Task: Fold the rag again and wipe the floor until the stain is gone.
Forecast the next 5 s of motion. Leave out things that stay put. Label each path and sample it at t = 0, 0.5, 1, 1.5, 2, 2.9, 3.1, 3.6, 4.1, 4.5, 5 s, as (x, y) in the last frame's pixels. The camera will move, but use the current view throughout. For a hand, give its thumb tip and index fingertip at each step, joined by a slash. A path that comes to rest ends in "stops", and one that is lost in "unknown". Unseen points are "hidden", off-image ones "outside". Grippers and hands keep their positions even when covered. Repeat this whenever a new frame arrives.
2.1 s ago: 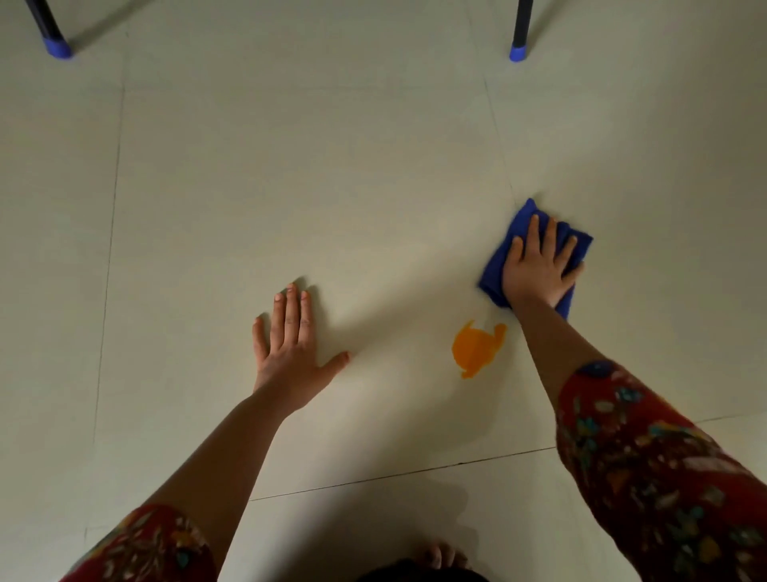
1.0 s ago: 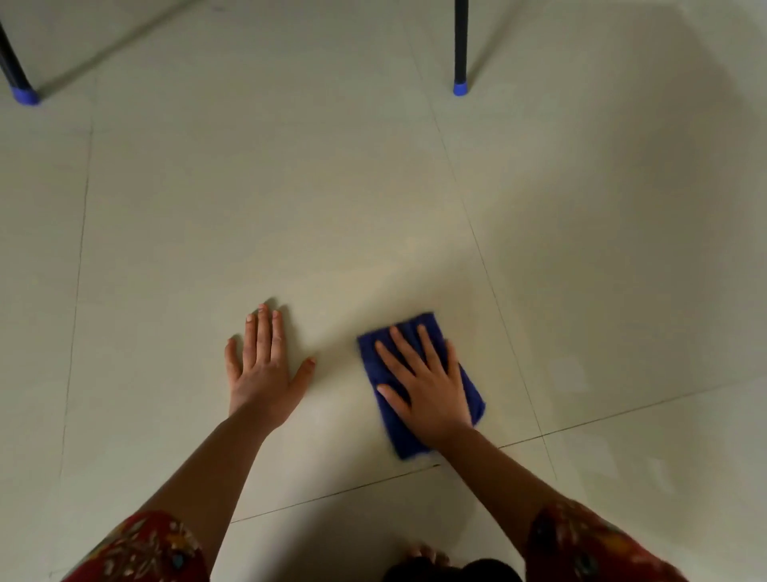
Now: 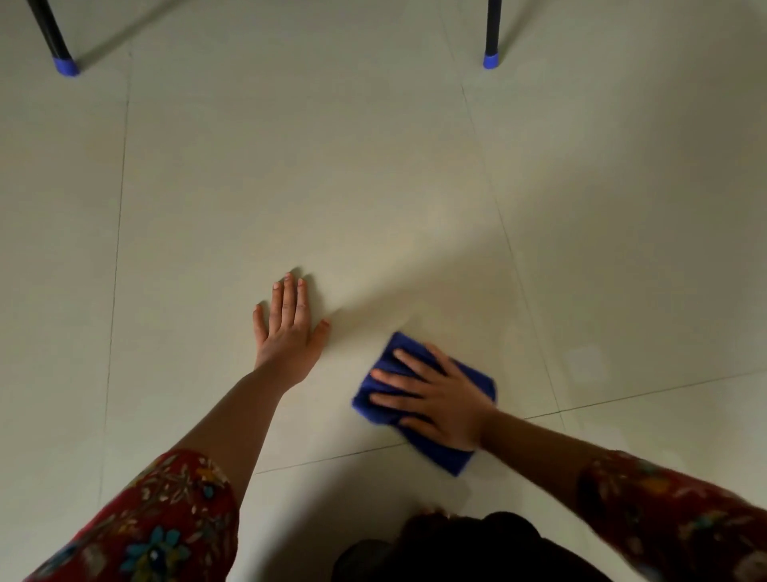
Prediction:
blue rag: (424, 402) (460, 441) (528, 421) (577, 365) (505, 313) (335, 222) (360, 252) (280, 283) (254, 379) (336, 346) (446, 383)
left hand: (324, 317)/(298, 280) (335, 371)/(332, 335) (392, 367)/(392, 328) (424, 322)/(419, 280) (419, 285)/(400, 238) (278, 281)/(251, 245) (223, 300)/(194, 270) (151, 353)/(131, 328) (114, 405)/(95, 383) (235, 377)/(224, 345) (270, 375)/(261, 349)
right hand: (400, 414)/(373, 387) (440, 457)/(414, 427) (494, 413)/(496, 372) (551, 346)/(563, 316) (479, 307)/(474, 275) (303, 217)/(303, 190) (327, 255)/(322, 228) (249, 293)/(233, 266) (222, 400)/(197, 374) (306, 356)/(293, 322) (411, 375)/(424, 337)

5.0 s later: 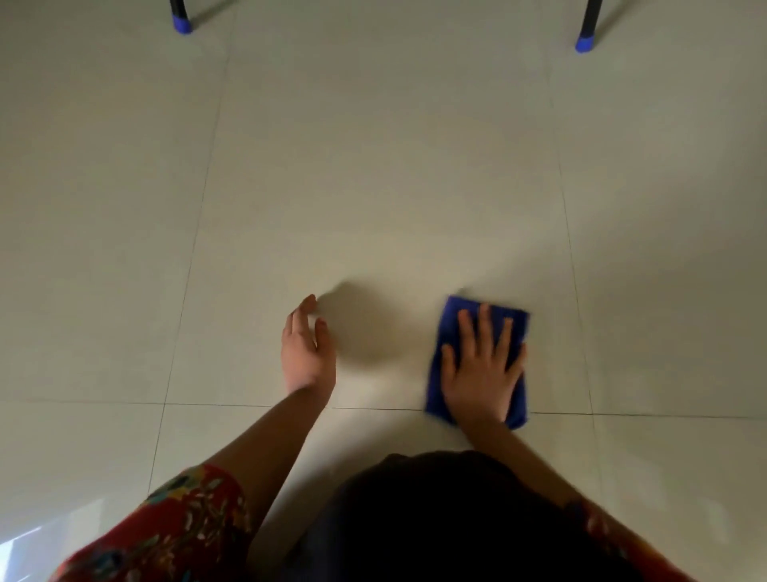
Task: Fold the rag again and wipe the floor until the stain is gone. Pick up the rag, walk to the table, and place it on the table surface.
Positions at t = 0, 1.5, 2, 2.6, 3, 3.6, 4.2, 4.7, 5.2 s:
blue rag: (479, 362) (337, 329) (358, 274) (353, 275) (347, 192) (420, 132) (263, 107) (311, 207) (220, 124)
left hand: (318, 321)/(313, 298) (334, 314)/(344, 314) (297, 230)/(332, 233) (284, 197)/(299, 213) (205, 68)/(241, 6) outside outside (196, 66)/(285, 135) (90, 31)/(113, 78)
right hand: (446, 349)/(465, 316) (363, 283)/(344, 295) (397, 270)/(388, 261) (415, 262)/(410, 259) (499, 60)/(475, 29) outside (434, 4)/outside (428, 123)/(350, 170) (298, 37)/(285, 95)

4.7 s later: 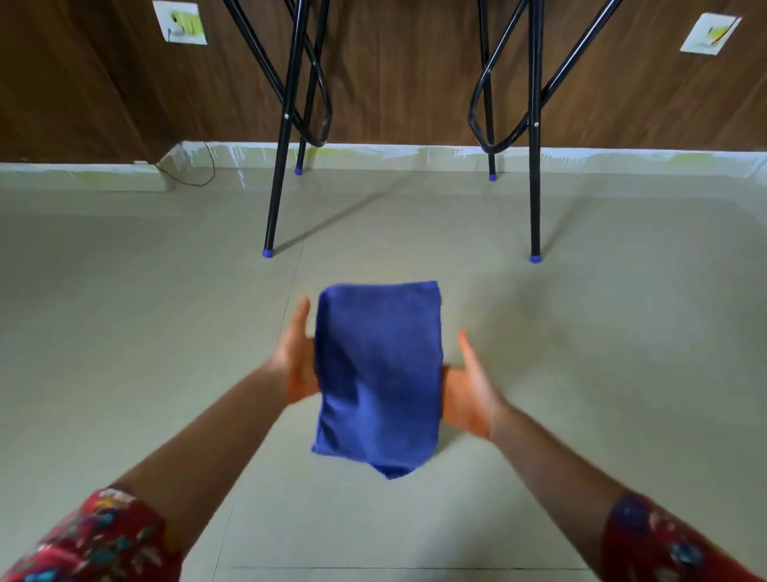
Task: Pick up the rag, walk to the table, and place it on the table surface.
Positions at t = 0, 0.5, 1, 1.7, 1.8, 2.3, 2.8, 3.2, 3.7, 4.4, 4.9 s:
blue rag: (379, 374) (353, 335) hidden hidden hidden hidden hidden hidden outside outside outside
left hand: (322, 299)/(363, 330) (296, 296)/(293, 312) unknown
right hand: (451, 323)/(403, 350) (398, 299)/(386, 320) unknown

